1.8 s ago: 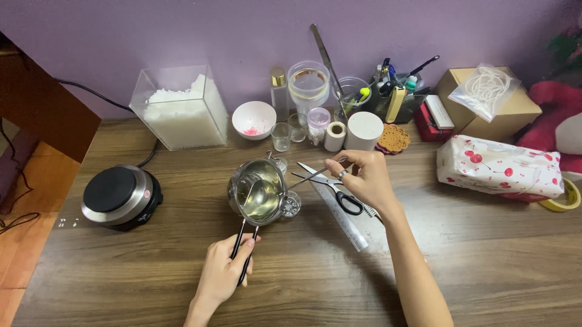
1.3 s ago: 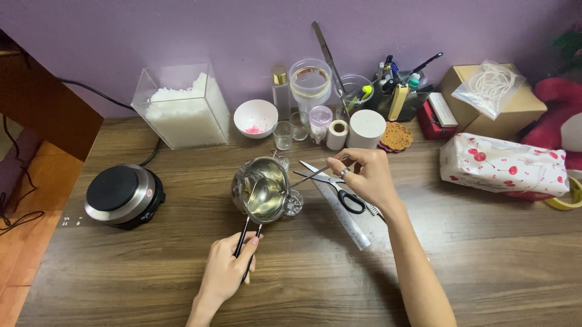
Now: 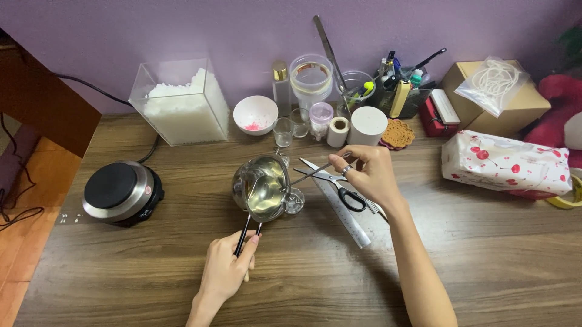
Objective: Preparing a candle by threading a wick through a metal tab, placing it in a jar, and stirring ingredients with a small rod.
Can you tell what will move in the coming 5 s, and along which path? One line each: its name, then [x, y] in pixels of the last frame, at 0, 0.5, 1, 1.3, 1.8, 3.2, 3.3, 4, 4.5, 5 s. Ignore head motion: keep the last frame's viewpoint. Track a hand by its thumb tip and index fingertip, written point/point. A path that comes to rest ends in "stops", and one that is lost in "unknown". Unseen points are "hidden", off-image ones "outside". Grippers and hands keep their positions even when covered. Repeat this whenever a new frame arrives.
steel melting pot with black handle: [262, 189] [262, 188] [260, 187] [257, 185] [239, 194] [211, 196] [209, 195] stops
thin metal stirring rod: [312, 174] [312, 173] [312, 173] [307, 173] [277, 185] [239, 193] [238, 193] [227, 194] stops
left hand: [255, 237]/[262, 239] [255, 237]/[262, 239] [252, 235]/[261, 238] [242, 233]/[257, 234] [217, 247]/[238, 248] [192, 233]/[212, 237] [190, 230]/[209, 237] [164, 228]/[162, 223] [293, 224]/[287, 203] [295, 219]/[284, 195]
right hand: [330, 157]/[331, 165] [332, 157]/[333, 166] [332, 156]/[333, 165] [327, 154]/[327, 164] [298, 170]/[300, 183] [250, 179]/[257, 182] [250, 184]/[256, 185] [304, 171]/[297, 170] [312, 209]/[311, 199] [305, 207]/[306, 202]

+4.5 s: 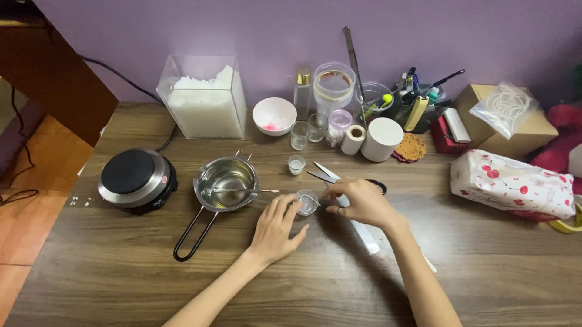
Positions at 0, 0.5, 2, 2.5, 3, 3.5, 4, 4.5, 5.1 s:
small shot glass with wax and wick: [296, 164] [296, 164] [296, 164] [296, 164] [296, 164] [296, 164] [296, 164] [298, 166] [315, 184]
left hand: [306, 225]/[302, 204] [309, 221]/[300, 196] [310, 224]/[302, 186] [311, 221]/[298, 182] [310, 220]/[299, 183] [307, 221]/[300, 190] [307, 222]/[296, 186] [305, 222]/[295, 187] [306, 223]/[294, 191]
right hand: [328, 211]/[328, 201] [321, 209]/[322, 204] [318, 206]/[321, 203] [318, 206]/[321, 204] [318, 211]/[321, 204] [318, 214]/[320, 197] [306, 179]/[310, 157] [296, 180]/[300, 160] [308, 200]/[309, 178]

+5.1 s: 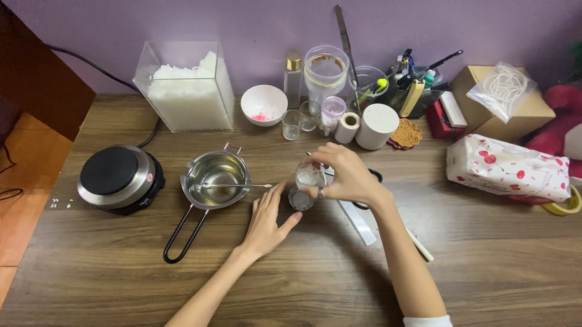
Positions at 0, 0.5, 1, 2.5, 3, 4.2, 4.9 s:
small shot glass with wax and wick: [309, 177] [303, 205] [298, 196] [301, 198] [297, 204] [290, 199] [291, 199]
left hand: [301, 217]/[287, 184] [305, 221]/[295, 204] [299, 209]/[291, 191] [302, 212]/[290, 197] [299, 211]/[289, 197] stops
right hand: [302, 195]/[303, 171] [296, 230]/[299, 203] [288, 221]/[294, 190] [291, 223]/[292, 190] [304, 194]/[310, 193] [307, 199]/[313, 195] [300, 197]/[311, 196]

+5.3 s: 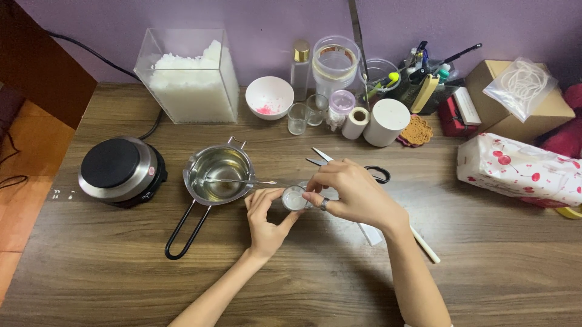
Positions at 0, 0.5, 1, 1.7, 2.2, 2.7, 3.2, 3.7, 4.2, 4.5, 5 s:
small shot glass with wax and wick: [295, 198] [298, 199] [311, 180] [297, 159] [295, 163] stops
left hand: [302, 207]/[288, 193] [304, 210]/[287, 195] [306, 213]/[286, 179] [299, 210]/[286, 181] [300, 210]/[288, 182] [295, 207]/[293, 185] [289, 210]/[295, 208] stops
right hand: [301, 194]/[309, 189] [289, 222]/[283, 172] [301, 194]/[297, 150] [295, 174]/[290, 148] [293, 179]/[292, 155] [334, 149]/[338, 143] [339, 176]/[349, 175] [342, 175]/[354, 175] [339, 176]/[349, 177] [334, 178]/[341, 177] [329, 184]/[330, 181]

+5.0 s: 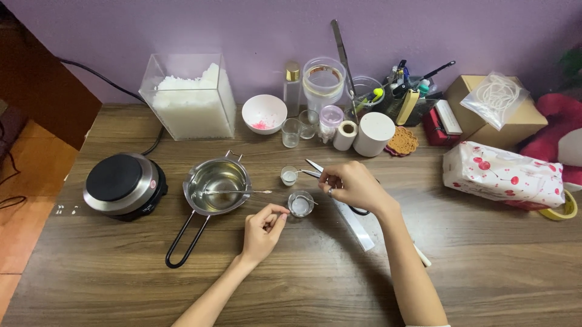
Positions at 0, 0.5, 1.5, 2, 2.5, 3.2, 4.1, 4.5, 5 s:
scalloped glass candle jar with wick: [301, 203] [299, 204] [291, 210] [292, 209] [295, 206] stops
left hand: [284, 217]/[289, 215] [291, 222]/[285, 199] [297, 229]/[282, 186] [293, 230]/[281, 188] [293, 227]/[284, 195] [292, 227]/[286, 200] stops
right hand: [320, 191]/[322, 188] [303, 230]/[303, 194] [302, 226]/[300, 191] [292, 226]/[292, 186] [298, 225]/[295, 190] [297, 224]/[297, 197] [297, 226]/[295, 194] [297, 226]/[299, 199] [297, 227]/[295, 196]

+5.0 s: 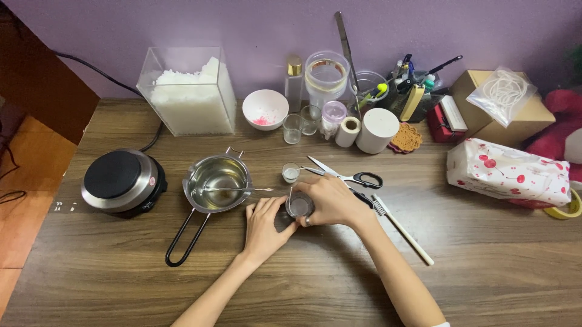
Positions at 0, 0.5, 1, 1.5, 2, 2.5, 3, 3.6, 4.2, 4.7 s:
thin metal stirring rod: [236, 189] [236, 189] [236, 189] [236, 189] [236, 189] [236, 189] [236, 189] [234, 191] [223, 178] [320, 156]
scalloped glass candle jar with wick: [299, 204] [298, 204] [298, 203] [298, 204] [296, 205] [295, 205] [294, 206] [291, 210] [289, 214] [294, 210]
left hand: [296, 225]/[288, 199] [294, 222]/[286, 197] [294, 222]/[286, 196] [295, 224]/[286, 196] [294, 222]/[284, 196] [296, 223]/[285, 197] [294, 225]/[285, 197] [297, 225]/[284, 203] [296, 226]/[282, 210] [298, 227]/[283, 202]
right hand: [299, 226]/[296, 193] [300, 224]/[294, 191] [300, 223]/[295, 192] [299, 225]/[292, 196] [301, 223]/[292, 194] [299, 226]/[293, 198] [300, 226]/[290, 198] [254, 200]/[251, 183] [227, 175]/[223, 172] [355, 148]/[346, 156]

